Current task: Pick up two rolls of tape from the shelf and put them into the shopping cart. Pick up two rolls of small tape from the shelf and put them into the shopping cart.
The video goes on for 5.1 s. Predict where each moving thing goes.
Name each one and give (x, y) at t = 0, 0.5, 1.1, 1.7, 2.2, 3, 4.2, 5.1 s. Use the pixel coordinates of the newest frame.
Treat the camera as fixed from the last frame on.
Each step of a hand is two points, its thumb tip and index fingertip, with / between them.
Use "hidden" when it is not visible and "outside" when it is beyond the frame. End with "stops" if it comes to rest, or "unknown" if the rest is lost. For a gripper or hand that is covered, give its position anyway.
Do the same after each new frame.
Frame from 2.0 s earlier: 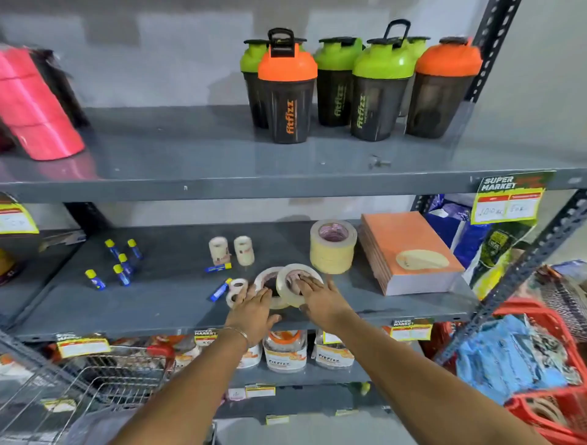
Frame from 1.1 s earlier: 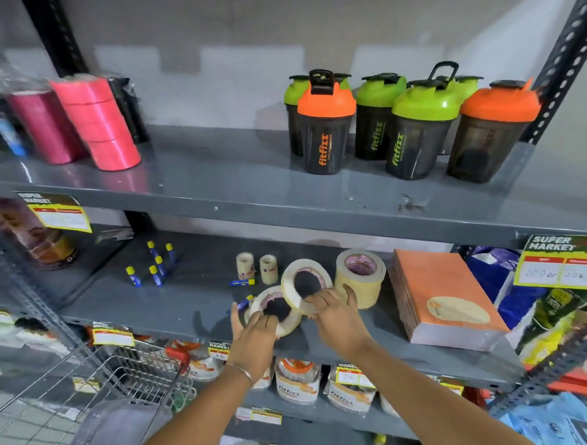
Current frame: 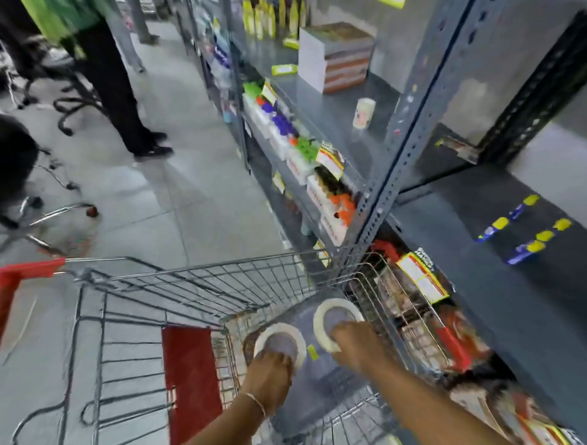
large masking tape roll: (280, 346) (286, 377) (288, 372) (291, 380) stops
large masking tape roll: (338, 324) (334, 358) stops
small white tape roll: outside outside outside outside outside (555, 385) (266, 345) hidden
small white tape roll: outside outside outside outside outside outside (283, 341) hidden
left hand: (287, 377)/(283, 364) (295, 404)/(288, 380) (293, 392)/(291, 374) (439, 340)/(458, 320) outside (557, 416)/(549, 398) (267, 351)/(264, 348) (397, 320)/(403, 314)
right hand: (339, 350)/(341, 339) (328, 361)/(327, 356) (323, 360)/(322, 347) (458, 369)/(468, 345) outside outside (285, 347)/(282, 330) (417, 335)/(407, 316)

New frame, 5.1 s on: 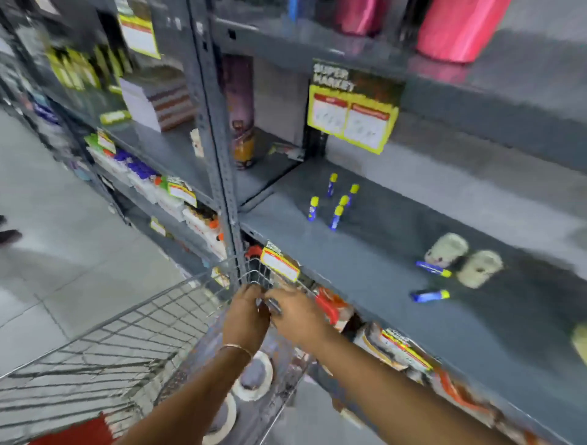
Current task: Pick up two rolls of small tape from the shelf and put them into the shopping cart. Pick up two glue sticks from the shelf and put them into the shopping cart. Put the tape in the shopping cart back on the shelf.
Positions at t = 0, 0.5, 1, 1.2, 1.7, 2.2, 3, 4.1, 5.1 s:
large masking tape roll: (219, 419) (219, 419) (219, 419) (219, 419) (219, 419) (219, 419) (219, 419) (219, 419) (219, 407)
blue glue stick with yellow cap: (433, 269) (433, 269) (444, 283) (431, 281) (305, 267) (200, 345) (207, 358) (200, 370) (200, 370)
blue glue stick with yellow cap: (429, 295) (429, 295) (433, 310) (432, 313) (344, 272) (222, 323) (220, 350) (207, 367) (207, 367)
left hand: (266, 307)/(271, 300) (424, 291)/(430, 277) (431, 283)/(431, 276) (416, 287)/(415, 279) (309, 284)/(303, 286) (216, 352)/(211, 366) (216, 364)/(214, 370) (208, 424)/(204, 430) (220, 405)/(176, 389)
right hand: (279, 313)/(269, 301) (453, 325)/(438, 299) (451, 317)/(443, 302) (444, 316)/(438, 305) (351, 283)/(351, 277) (232, 336)/(240, 333) (223, 359)/(229, 354) (280, 367)/(278, 360) (244, 394)/(232, 354)

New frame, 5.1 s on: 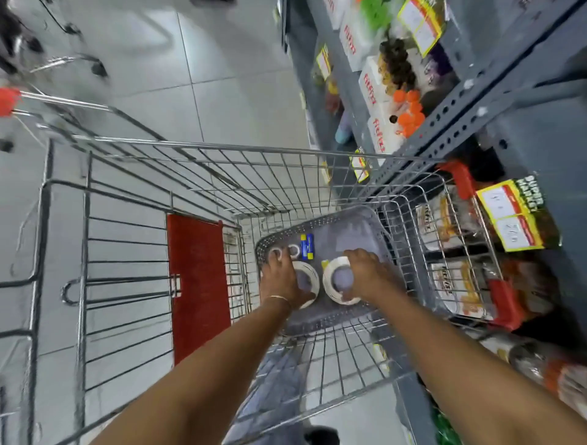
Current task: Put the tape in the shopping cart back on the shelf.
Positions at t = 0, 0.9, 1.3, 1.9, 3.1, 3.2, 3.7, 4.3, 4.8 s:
large masking tape roll: (303, 284) (300, 279) (339, 260) outside hidden hidden hidden hidden hidden
large masking tape roll: (342, 280) (342, 266) (405, 256) outside outside outside outside stops
left hand: (314, 291)/(283, 248) (322, 298)/(285, 252) (367, 311)/(337, 243) outside unknown
right hand: (340, 300)/(344, 255) (340, 286)/(356, 235) (409, 316)/(485, 235) unknown

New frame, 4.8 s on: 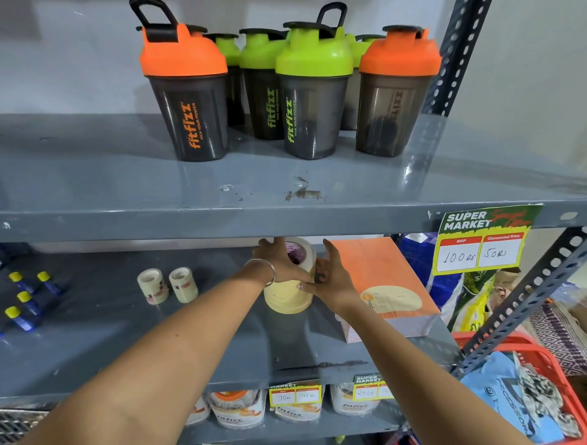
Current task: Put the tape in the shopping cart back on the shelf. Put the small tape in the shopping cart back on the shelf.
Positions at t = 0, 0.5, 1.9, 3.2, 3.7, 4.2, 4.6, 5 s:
large masking tape roll: (295, 254) (295, 254) (276, 258) stops
small white tape roll: hidden hidden hidden hidden hidden outside (84, 304) (140, 273)
small white tape roll: hidden hidden hidden outside outside (137, 291) (185, 271) (187, 271)
left hand: (308, 279)/(284, 240) (308, 278)/(284, 239) outside outside unknown
right hand: (300, 290)/(324, 244) (301, 289)/(324, 244) (67, 408)/(55, 394) outside outside (112, 309)/(110, 285) (172, 285)/(171, 276) (178, 282)/(181, 262)

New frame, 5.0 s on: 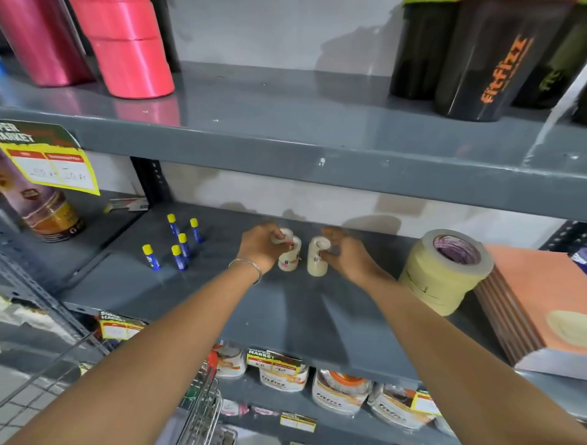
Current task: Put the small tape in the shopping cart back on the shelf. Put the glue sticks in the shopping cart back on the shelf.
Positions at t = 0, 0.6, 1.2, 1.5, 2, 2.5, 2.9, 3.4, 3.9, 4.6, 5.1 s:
small white tape roll: (283, 238) (290, 242) (291, 239) (291, 239) (297, 241) stops
blue glue stick with yellow cap: hidden hidden hidden hidden hidden outside outside outside (58, 356) (133, 268) (139, 268)
blue glue stick with yellow cap: outside outside outside outside outside outside outside outside (120, 328) (175, 271) (178, 271)
left hand: (293, 242)/(285, 240) (302, 250)/(288, 236) (302, 247)/(288, 229) (305, 255)/(286, 229) (188, 336)/(179, 320) outside outside outside (78, 356)/(71, 361) (142, 279)/(139, 277) (150, 280)/(142, 276)
right hand: (322, 255)/(323, 235) (314, 260)/(323, 232) (311, 255)/(322, 231) (310, 262)/(326, 229) (237, 301)/(237, 279) outside outside outside (118, 327)/(112, 328) (165, 286)/(172, 284) (166, 287)/(173, 281)

